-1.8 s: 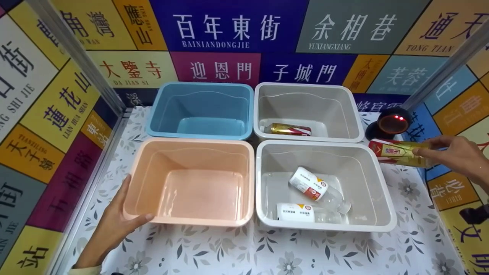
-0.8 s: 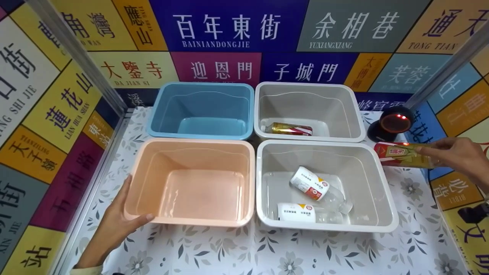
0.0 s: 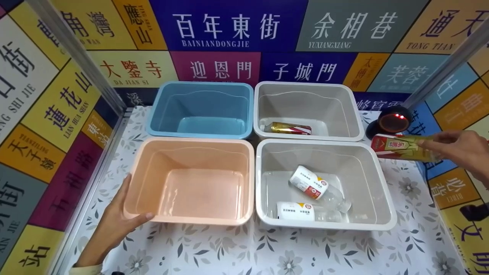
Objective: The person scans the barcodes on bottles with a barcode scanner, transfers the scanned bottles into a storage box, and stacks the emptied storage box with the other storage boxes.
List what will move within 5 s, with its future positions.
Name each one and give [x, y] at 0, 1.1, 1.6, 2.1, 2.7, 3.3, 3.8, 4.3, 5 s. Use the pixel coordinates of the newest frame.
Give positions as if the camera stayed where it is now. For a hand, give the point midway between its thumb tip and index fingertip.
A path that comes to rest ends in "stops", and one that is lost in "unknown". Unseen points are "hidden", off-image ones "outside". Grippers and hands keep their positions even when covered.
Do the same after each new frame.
gold and red drink bottle: [405, 148] [413, 135] [411, 131] [402, 126] [389, 122] [374, 120] [362, 119] [350, 119] [335, 120]
right hand: [435, 137] [453, 123] [449, 118] [440, 114] [422, 111] [401, 108] [386, 107] [370, 107] [352, 109]

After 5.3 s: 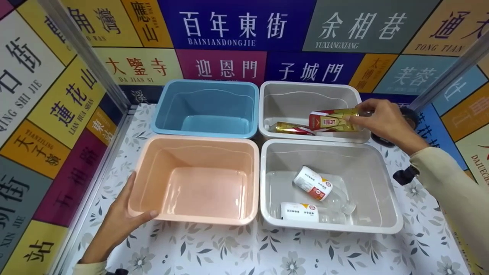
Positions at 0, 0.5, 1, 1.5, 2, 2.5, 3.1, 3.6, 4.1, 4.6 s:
gold and red drink bottle: [337, 121] [332, 122] [327, 121] [314, 126] stops
right hand: [354, 111] [347, 113] [341, 113] [339, 111] [338, 114] [334, 125] [326, 136] [324, 145] [320, 159] [317, 165]

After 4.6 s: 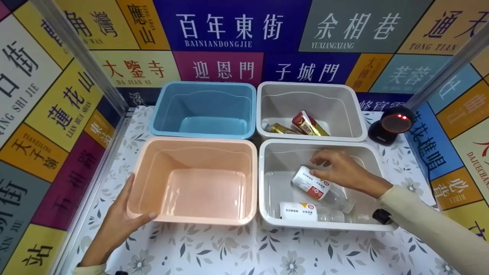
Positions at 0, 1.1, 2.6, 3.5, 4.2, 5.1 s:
clear bottle with white label: [320, 189] [319, 188] [319, 192] [322, 178] [330, 167] [340, 159]
right hand: [315, 165] [314, 175] [310, 188] [314, 171] [323, 160] [330, 154]

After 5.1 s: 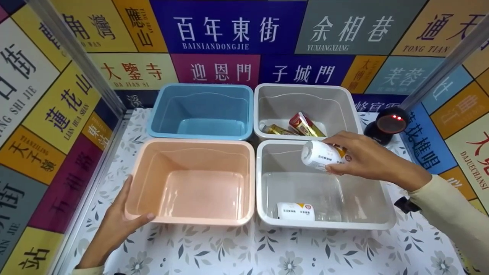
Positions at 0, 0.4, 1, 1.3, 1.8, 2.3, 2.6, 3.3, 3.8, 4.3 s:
clear bottle with white label: [335, 159] [344, 155] [353, 150] [359, 147] [368, 144] [376, 141] [381, 140] [388, 135] [393, 134] [397, 135]
right hand: [327, 154] [336, 149] [345, 144] [352, 141] [362, 138] [371, 134] [376, 132] [385, 127] [392, 126] [396, 129]

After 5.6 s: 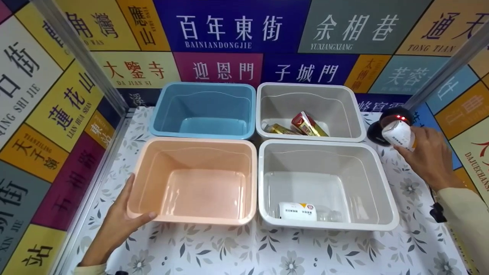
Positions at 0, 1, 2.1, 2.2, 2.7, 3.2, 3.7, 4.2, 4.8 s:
clear bottle with white label: [406, 141] [406, 141] [405, 128] [404, 127] [397, 124] [388, 120] [380, 120] [372, 120] [358, 123]
right hand: [407, 136] [408, 136] [406, 123] [406, 122] [399, 118] [387, 113] [375, 110] [366, 110] [352, 112]

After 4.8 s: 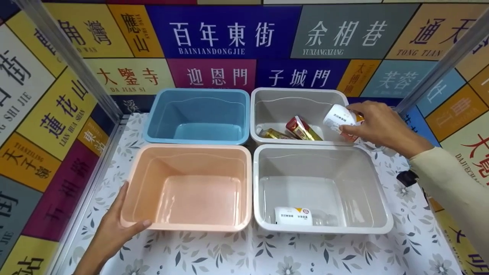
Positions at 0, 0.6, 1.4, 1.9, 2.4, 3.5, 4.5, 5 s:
clear bottle with white label: [351, 127] [341, 127] [333, 128] [329, 126] [324, 126] [312, 128] [302, 129] [302, 129]
right hand: [344, 116] [336, 116] [328, 118] [323, 117] [317, 118] [309, 124] [299, 116] [297, 116]

